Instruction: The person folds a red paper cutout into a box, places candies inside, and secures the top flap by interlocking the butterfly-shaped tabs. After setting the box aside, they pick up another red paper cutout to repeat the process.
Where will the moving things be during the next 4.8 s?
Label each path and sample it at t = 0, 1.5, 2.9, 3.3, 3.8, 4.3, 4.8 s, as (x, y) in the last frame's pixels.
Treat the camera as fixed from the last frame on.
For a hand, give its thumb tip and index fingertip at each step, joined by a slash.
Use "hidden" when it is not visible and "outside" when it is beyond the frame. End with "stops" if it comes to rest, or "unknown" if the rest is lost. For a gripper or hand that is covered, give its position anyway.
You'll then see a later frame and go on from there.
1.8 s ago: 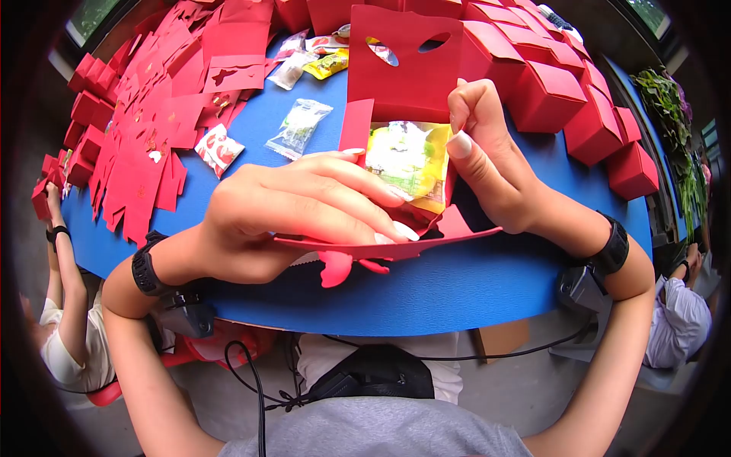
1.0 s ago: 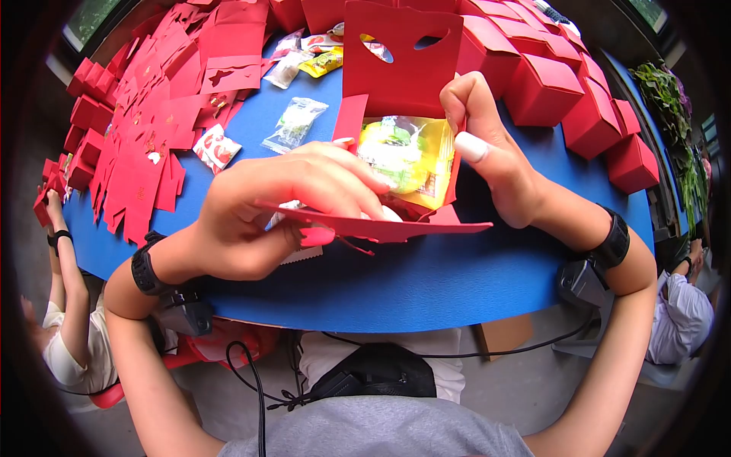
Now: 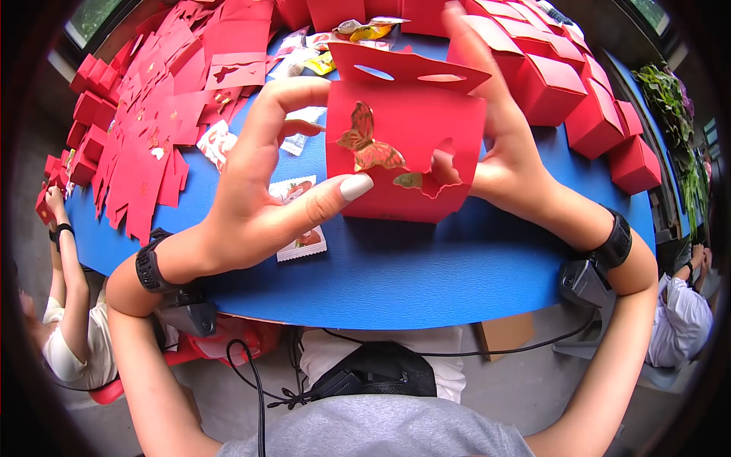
red butterfly gift box filled with candy: (402, 149) (395, 155) (401, 191) (399, 196) (387, 207) (389, 206) (395, 207)
left hand: (346, 186)/(333, 90) (308, 209)/(310, 171) (362, 178)/(359, 138) (362, 188)/(356, 161) (349, 186)/(341, 156) (344, 175)/(317, 115) (317, 186)/(314, 176)
right hand: (425, 164)/(430, 36) (459, 159)/(423, 83) (442, 153)/(416, 106) (469, 182)/(406, 104) (556, 163)/(409, 129) (399, 173)/(387, 148) (405, 161)/(412, 152)

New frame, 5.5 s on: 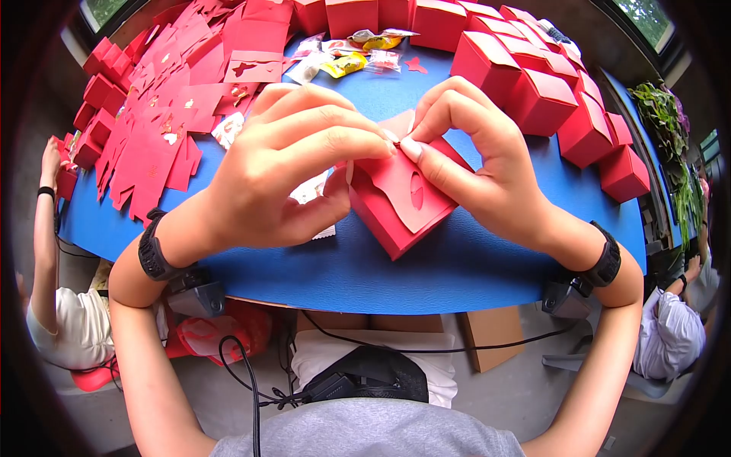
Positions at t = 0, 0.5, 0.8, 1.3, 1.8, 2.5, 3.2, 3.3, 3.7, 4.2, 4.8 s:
red butterfly gift box filled with candy: (405, 192) (404, 194) (403, 194) (400, 194) (401, 194) (404, 196) (400, 184) (400, 180) outside (371, 60) (442, 81)
left hand: (327, 167)/(371, 149) (329, 191)/(368, 162) (328, 177)/(357, 162) (339, 178)/(380, 150) (331, 184)/(366, 157) (343, 200)/(393, 170) (345, 202)/(472, 94) (352, 189)/(485, 99) outside (383, 84)/(378, 5) (260, 43)/(237, 5)
right hand: (419, 153)/(427, 144) (416, 156)/(429, 144) (421, 146)/(426, 143) (438, 157)/(408, 141) (443, 155)/(413, 139) (446, 166)/(428, 157) (459, 89)/(431, 98) (459, 89)/(429, 99) (438, 105)/(419, 113) (414, 189)/(405, 182) (417, 197)/(400, 182)

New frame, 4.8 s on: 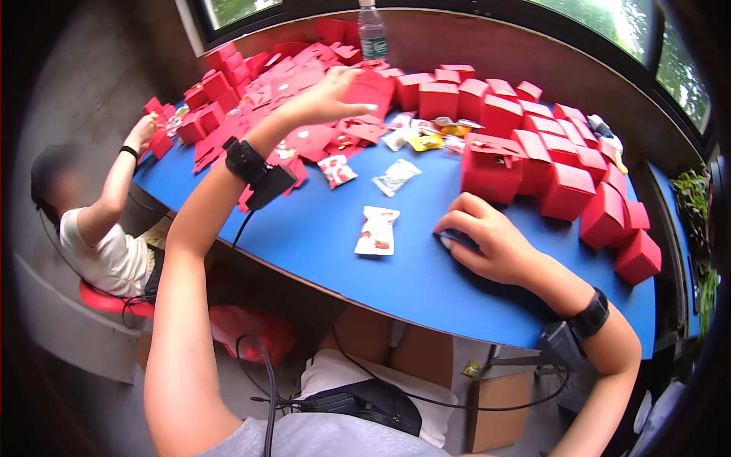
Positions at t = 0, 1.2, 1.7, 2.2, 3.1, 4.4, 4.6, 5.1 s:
white candy packet with red print: (377, 231) (377, 231) (377, 231) (377, 231) (377, 231) (326, 183) (327, 182) (310, 179)
left hand: (370, 109)/(357, 72) (221, 140)/(216, 145) (203, 113)/(202, 125) (231, 133)/(221, 142) (301, 122)/(283, 120) (246, 112)/(261, 85) (254, 150)/(260, 99) (221, 128)/(220, 130)

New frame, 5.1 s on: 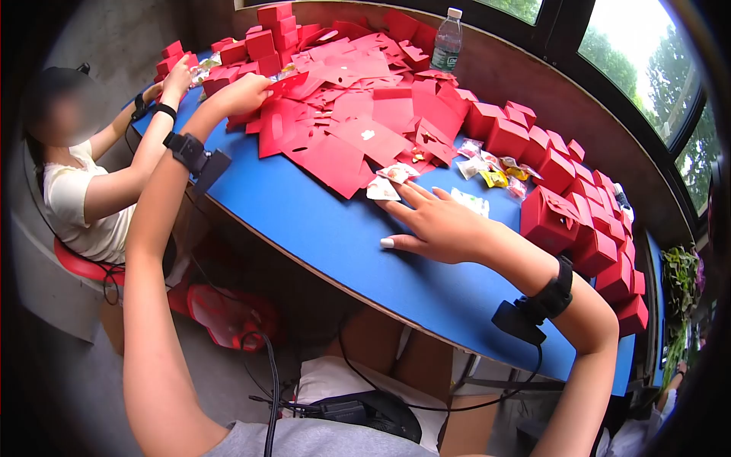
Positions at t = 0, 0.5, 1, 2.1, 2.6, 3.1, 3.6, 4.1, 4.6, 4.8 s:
red paper box cutout: hidden hidden (388, 58) (500, 152) (498, 163) (529, 197) (538, 211) (534, 213) stops
left hand: (272, 96)/(267, 98) (396, 131)/(380, 96) (386, 27)/(375, 42) (461, 135)/(464, 126) (467, 127)/(470, 113) (497, 164)/(503, 152) (507, 190)/(510, 170) (508, 201)/(509, 176) (503, 201)/(501, 169) (505, 204)/(508, 171)
right hand: (387, 243)/(384, 201) (392, 194)/(397, 190) (464, 197)/(458, 193) (531, 182)/(528, 175) (530, 187)/(526, 175) (555, 217)/(539, 201) (568, 224)/(559, 208) (543, 232)/(549, 210) (543, 230)/(543, 212) (540, 231)/(539, 215)

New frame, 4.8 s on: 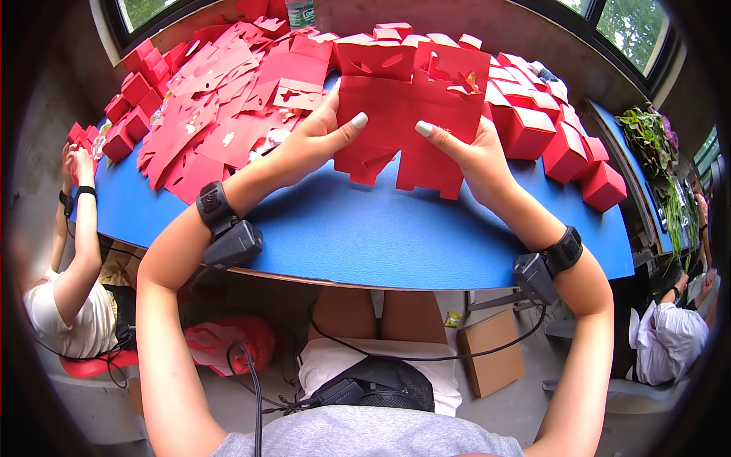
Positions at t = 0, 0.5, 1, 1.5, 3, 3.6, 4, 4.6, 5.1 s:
red paper box cutout: (409, 114) (411, 117) (410, 117) (411, 115) (367, 120) (386, 129) (389, 134) (380, 132) (388, 138)
left hand: (366, 118)/(368, 85) (368, 124)/(373, 87) (380, 153)/(348, 71) (361, 121)/(365, 95) (330, 91)/(355, 91) (346, 99)/(301, 60) (388, 175)/(403, 89) (342, 123)/(391, 108) (354, 143)/(385, 119)
right hand: (423, 128)/(420, 113) (414, 137)/(414, 116) (413, 138)/(411, 115) (416, 141)/(407, 123) (434, 142)/(412, 91) (410, 150)/(405, 108) (424, 128)/(405, 115) (420, 132)/(401, 121) (436, 122)/(423, 115)

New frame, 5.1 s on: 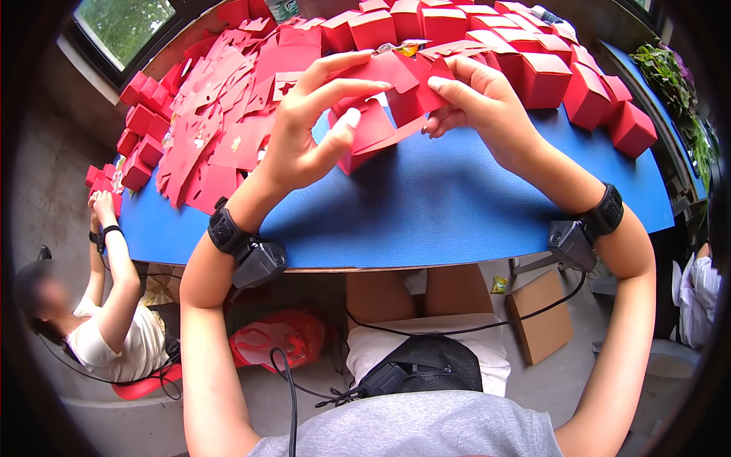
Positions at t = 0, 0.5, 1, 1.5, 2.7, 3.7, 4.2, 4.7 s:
red paper box cutout: (386, 109) (389, 117) (399, 123) (403, 123) (403, 126) (409, 167) (414, 71) (374, 108)
left hand: (350, 121)/(378, 90) (357, 122)/(378, 111) (386, 155)/(386, 110) (380, 130)/(388, 100) (395, 161)/(401, 131) (385, 124)/(373, 94) (340, 85)/(364, 96) (272, 68)/(362, 69)
right hand: (435, 81)/(421, 77) (438, 72)/(425, 58) (412, 133)/(402, 71) (422, 105)/(402, 73) (426, 113)/(398, 78) (430, 217)/(382, 118) (425, 112)/(447, 17) (420, 152)/(415, 53)

